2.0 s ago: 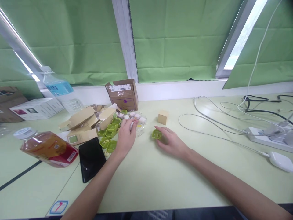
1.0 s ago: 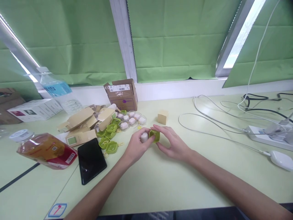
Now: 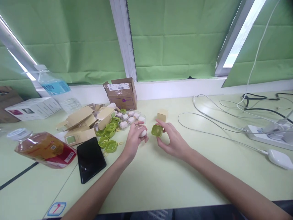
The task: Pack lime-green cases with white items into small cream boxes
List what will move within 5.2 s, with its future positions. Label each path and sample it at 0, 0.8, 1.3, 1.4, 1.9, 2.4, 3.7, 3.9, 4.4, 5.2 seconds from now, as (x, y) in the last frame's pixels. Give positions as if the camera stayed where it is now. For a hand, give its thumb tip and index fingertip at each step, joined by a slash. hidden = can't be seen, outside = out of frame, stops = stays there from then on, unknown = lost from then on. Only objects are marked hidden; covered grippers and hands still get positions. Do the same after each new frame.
lime-green plastic case: (157, 130) (158, 131) (158, 133) (158, 135) (157, 138) hidden (157, 139) (163, 135) (162, 139) (162, 136)
small white rounded item: (143, 132) (151, 130) (154, 132) (154, 134) (152, 137) (152, 137) (154, 140) (158, 134) (157, 134) (156, 134)
left hand: (145, 127)/(143, 124) (154, 132)/(149, 128) (156, 134)/(153, 130) (156, 135)/(155, 133) (157, 137)/(152, 136) (160, 138)/(151, 137) (154, 130)/(153, 136) (161, 137)/(160, 130) (160, 137)/(159, 132) (160, 136)/(155, 131)
right hand: (160, 138)/(156, 121) (159, 138)/(154, 124) (158, 140)/(155, 123) (157, 140)/(154, 124) (157, 142)/(151, 133) (158, 143)/(151, 135) (159, 135)/(151, 132) (162, 128)/(155, 130) stops

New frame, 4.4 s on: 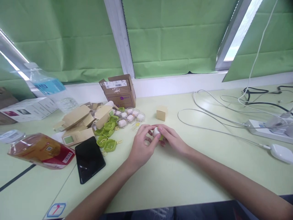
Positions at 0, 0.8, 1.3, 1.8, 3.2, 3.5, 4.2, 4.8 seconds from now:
lime-green plastic case: (161, 136) (161, 133) (161, 135) (161, 137) (156, 132) (154, 132) stops
right hand: (159, 126)/(151, 129) (161, 124)/(154, 130) (161, 125)/(156, 134) (159, 126)/(159, 135) (160, 136)/(157, 133) (159, 137)/(157, 134) (157, 138)/(153, 132) (158, 139)/(152, 133)

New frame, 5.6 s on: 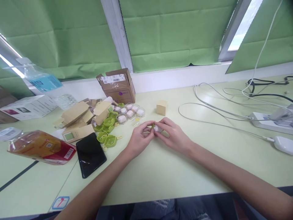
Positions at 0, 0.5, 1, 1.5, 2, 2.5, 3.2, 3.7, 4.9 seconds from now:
lime-green plastic case: (153, 127) (154, 126) (153, 125) (152, 126) (150, 131) (145, 126) (149, 131) (151, 130) (152, 129)
left hand: (155, 130)/(156, 123) (156, 130)/(158, 126) (158, 131)/(157, 128) (158, 128)/(156, 123) (159, 137)/(158, 128) (154, 132)/(148, 122) (159, 135)/(153, 129) (160, 134)/(159, 124) (157, 132)/(157, 126)
right hand: (157, 132)/(151, 127) (160, 130)/(154, 129) (159, 128)/(153, 127) (156, 129)/(153, 126) (153, 138)/(149, 132) (159, 128)/(157, 120) (152, 132)/(156, 129) (155, 128)/(155, 123) (156, 132)/(152, 127)

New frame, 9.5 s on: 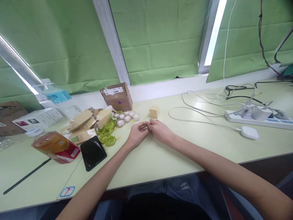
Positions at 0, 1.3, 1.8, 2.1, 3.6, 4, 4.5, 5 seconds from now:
lime-green plastic case: hidden (151, 127) (148, 126) (151, 127) (150, 128) (144, 124) (129, 116) (141, 122)
small white rounded item: hidden (147, 130) (148, 131) (149, 131) (148, 131) (144, 128) (130, 120) (142, 126)
clear plastic cover with yellow label: (131, 124) (131, 124) (131, 124) (131, 124) (131, 124) (131, 124) (131, 126) (144, 135)
left hand: (150, 130)/(151, 124) (149, 126)/(148, 125) (148, 126)/(150, 127) (148, 125)/(150, 126) (148, 126)/(148, 126) (144, 124)/(146, 122) (133, 119)/(128, 114) (145, 124)/(140, 120)
right hand: (152, 129)/(150, 130) (148, 134)/(144, 127) (149, 126)/(148, 130) (151, 136)/(145, 126) (150, 135)/(145, 127) (149, 129)/(143, 119) (151, 129)/(146, 125) (140, 140)/(144, 126)

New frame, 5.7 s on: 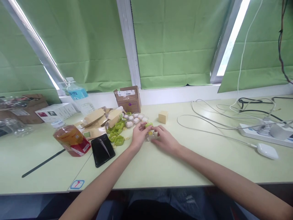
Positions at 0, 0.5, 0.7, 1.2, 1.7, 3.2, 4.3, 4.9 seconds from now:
lime-green plastic case: (148, 125) (152, 128) (153, 128) (155, 130) (154, 129) (154, 130) (159, 129) (161, 125)
clear plastic cover with yellow label: (151, 134) (155, 134) (157, 132) (156, 134) (155, 134) (155, 134) hidden (162, 129)
left hand: (153, 125)/(147, 123) (156, 128)/(153, 126) (159, 132)/(153, 126) (159, 133)/(157, 129) (159, 131)/(153, 131) (159, 132)/(154, 119) (162, 137)/(164, 128) (114, 123)/(109, 118)
right hand: (153, 140)/(150, 131) (157, 137)/(156, 131) (160, 134)/(159, 130) (154, 137)/(155, 125) (154, 137)/(154, 123) (156, 136)/(155, 120) (158, 134)/(157, 120) (160, 131)/(161, 123)

